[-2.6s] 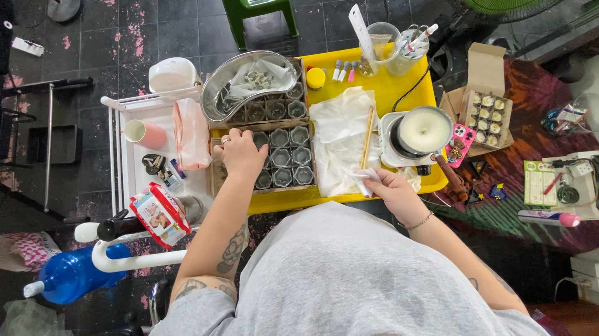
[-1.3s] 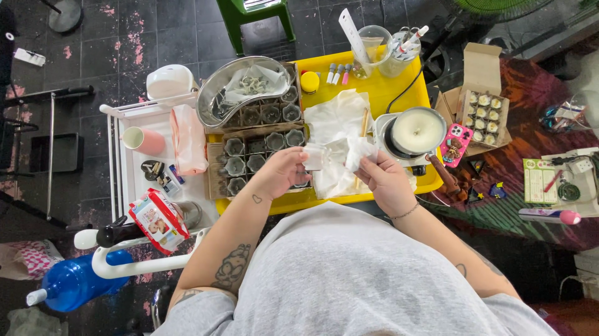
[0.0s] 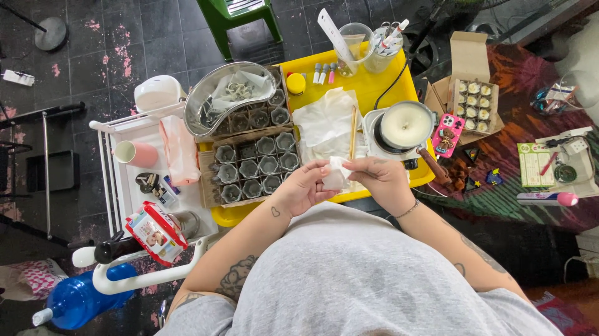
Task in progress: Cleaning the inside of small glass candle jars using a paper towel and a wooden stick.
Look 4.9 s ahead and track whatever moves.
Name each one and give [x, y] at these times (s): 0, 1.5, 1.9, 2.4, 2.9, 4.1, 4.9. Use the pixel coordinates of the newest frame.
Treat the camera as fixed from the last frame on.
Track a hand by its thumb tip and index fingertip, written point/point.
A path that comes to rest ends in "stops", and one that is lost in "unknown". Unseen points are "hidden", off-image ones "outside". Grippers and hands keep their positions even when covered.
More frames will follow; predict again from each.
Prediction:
small faceted glass jar: [332, 178] [335, 164] [329, 166] [324, 156] [332, 169] [327, 176] [324, 176]
crumpled white paper towel: [339, 168] [346, 155] [343, 159] [343, 155] [347, 172] [343, 171] [338, 180]
left hand: [325, 169]/[331, 164] [331, 176]/[329, 156] [323, 169]/[323, 153] [322, 168]/[314, 149] [332, 182]/[331, 169] [319, 165]/[330, 159] [316, 163]/[334, 161]
right hand: [352, 178]/[347, 166] [358, 170]/[351, 154] [349, 170]/[345, 159] [351, 161]/[342, 150] [347, 165]/[343, 168] [349, 178]/[344, 164] [344, 187]/[337, 178]

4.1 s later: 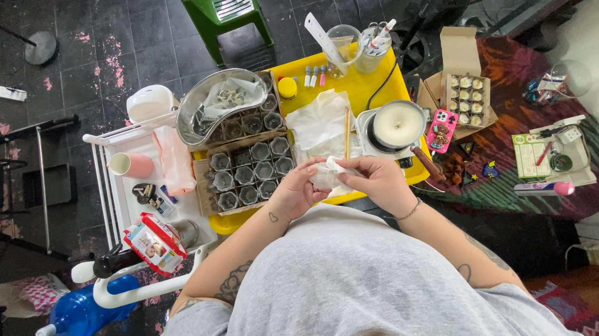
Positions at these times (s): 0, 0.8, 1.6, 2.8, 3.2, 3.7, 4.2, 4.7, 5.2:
small faceted glass jar: [322, 177] [319, 178] [321, 176] [334, 176] [339, 180] [323, 165] [267, 160] [238, 153] [239, 154]
crumpled white paper towel: [337, 172] [331, 181] [353, 167] [333, 161] [333, 163] [338, 156] [337, 167] [348, 177] [351, 176]
left hand: [314, 167]/[324, 160] [310, 165]/[328, 162] [308, 163]/[325, 161] [331, 175]/[331, 163] [332, 190]/[329, 171] [320, 173]/[313, 156] [278, 168]/[269, 155] [247, 156]/[238, 140] [250, 162]/[229, 137]
right hand: [343, 179]/[338, 165] [338, 188]/[331, 179] [356, 165]/[354, 157] [340, 164]/[336, 156] [341, 157]/[330, 162] [345, 159]/[340, 160] [343, 166]/[334, 167] [351, 171]/[342, 170] [355, 170]/[344, 170]

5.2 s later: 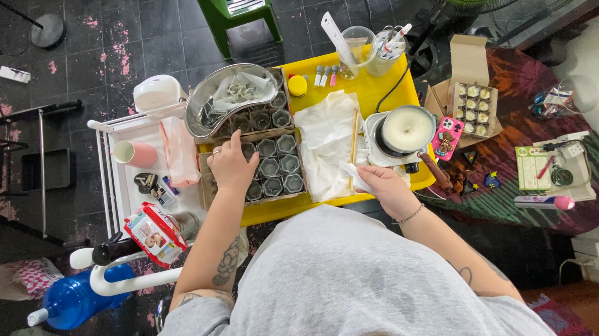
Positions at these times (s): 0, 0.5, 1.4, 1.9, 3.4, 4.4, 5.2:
small faceted glass jar: [250, 169] [250, 169] [269, 167] [279, 165] [329, 167] [319, 168] [317, 160]
crumpled white paper towel: [357, 177] [354, 181] [354, 184] [354, 183] [340, 156] [358, 159] [352, 160]
left hand: [256, 157]/[237, 131] [255, 179]/[234, 171] [261, 176]/[238, 169] [274, 170]/[267, 171] [331, 174]/[327, 159] [309, 158]/[322, 156] [313, 156]/[315, 150]
right hand: [361, 171]/[350, 171] [355, 173]/[346, 174] [357, 177]/[346, 178] [355, 174]/[345, 176] [349, 152]/[343, 148] [363, 146]/[354, 141] [358, 156]/[356, 153]

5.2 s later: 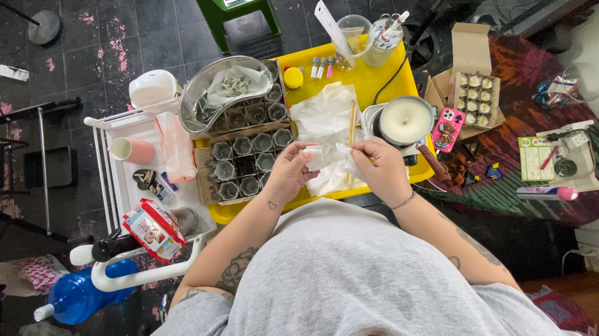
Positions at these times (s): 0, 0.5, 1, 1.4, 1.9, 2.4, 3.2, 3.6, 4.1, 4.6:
small faceted glass jar: [314, 157] [308, 158] [307, 161] [304, 163] [315, 163] [319, 172] [321, 176] [328, 171] [328, 172] [317, 165]
crumpled white paper towel: [348, 157] [342, 159] [326, 156] [332, 152] [327, 155] [331, 167] [354, 142] [330, 155] [346, 145] [357, 159]
left hand: [310, 153]/[311, 147] [304, 151]/[310, 147] [299, 149]/[311, 149] [295, 149]/[311, 152] [307, 152]/[320, 153] [313, 158]/[322, 159] [310, 160]/[324, 165] [328, 164]/[326, 157] [316, 170]/[320, 157] [302, 152]/[319, 153]
right hand: [354, 153]/[352, 149] [346, 163]/[343, 159] [332, 169]/[327, 162] [342, 159]/[337, 153] [336, 155]/[329, 144] [338, 171]/[330, 161] [360, 143]/[355, 133] [339, 163]/[332, 151] [352, 149]/[349, 138] [364, 168]/[359, 157]

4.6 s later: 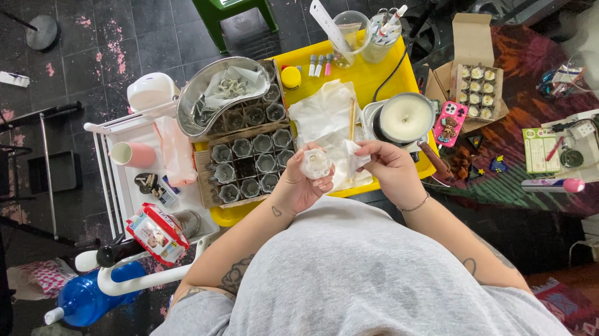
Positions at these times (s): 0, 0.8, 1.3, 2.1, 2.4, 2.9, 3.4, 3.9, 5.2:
crumpled white paper towel: [357, 156] [336, 156] [335, 155] [343, 157] [336, 160] [339, 159] [336, 170] [363, 156] [338, 174]
left hand: [300, 151]/[318, 152] [307, 145]/[312, 146] [309, 150]/[307, 141] [310, 148]/[326, 151] [309, 150]/[323, 152] [311, 149]/[318, 147] [308, 145]/[319, 148] [305, 146]/[319, 148] [313, 153]/[321, 150]
right hand: [364, 165]/[358, 154] [334, 162]/[338, 155] [331, 171]/[334, 167] [343, 166]/[345, 158] [340, 173]/[337, 169] [341, 172]/[347, 161] [340, 177]/[339, 176] [365, 165]/[367, 159] [341, 183]/[343, 182]

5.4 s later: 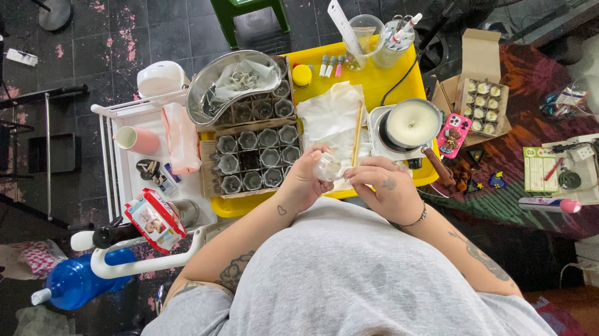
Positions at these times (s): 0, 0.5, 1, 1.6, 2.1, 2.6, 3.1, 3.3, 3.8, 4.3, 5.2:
small faceted glass jar: [328, 168] [320, 169] [319, 171] [320, 179] [336, 180] [339, 179] [333, 166] [333, 171] [328, 167] [331, 155] [293, 156]
crumpled white paper towel: [344, 174] [343, 176] [343, 175] [335, 185] [355, 179] [358, 164] [356, 166] [351, 172] [357, 166] [348, 171] [349, 178]
left hand: [317, 151]/[326, 151] [312, 151]/[324, 156] [313, 152]/[324, 156] [328, 184]/[320, 144] [346, 199]/[329, 144] [345, 197]/[338, 156] [334, 183]/[309, 127] [336, 187]/[314, 129] [334, 187]/[305, 125] [327, 161]/[312, 124] [296, 170]/[278, 126]
right hand: [351, 183]/[355, 181] [357, 181]/[361, 185] [358, 184]/[367, 194] [346, 193]/[353, 198] [365, 184]/[383, 185] [373, 161]/[386, 155] [364, 166]/[380, 163] [359, 175]/[379, 181] [363, 167]/[378, 165] [347, 178]/[360, 180] [347, 186]/[359, 188]

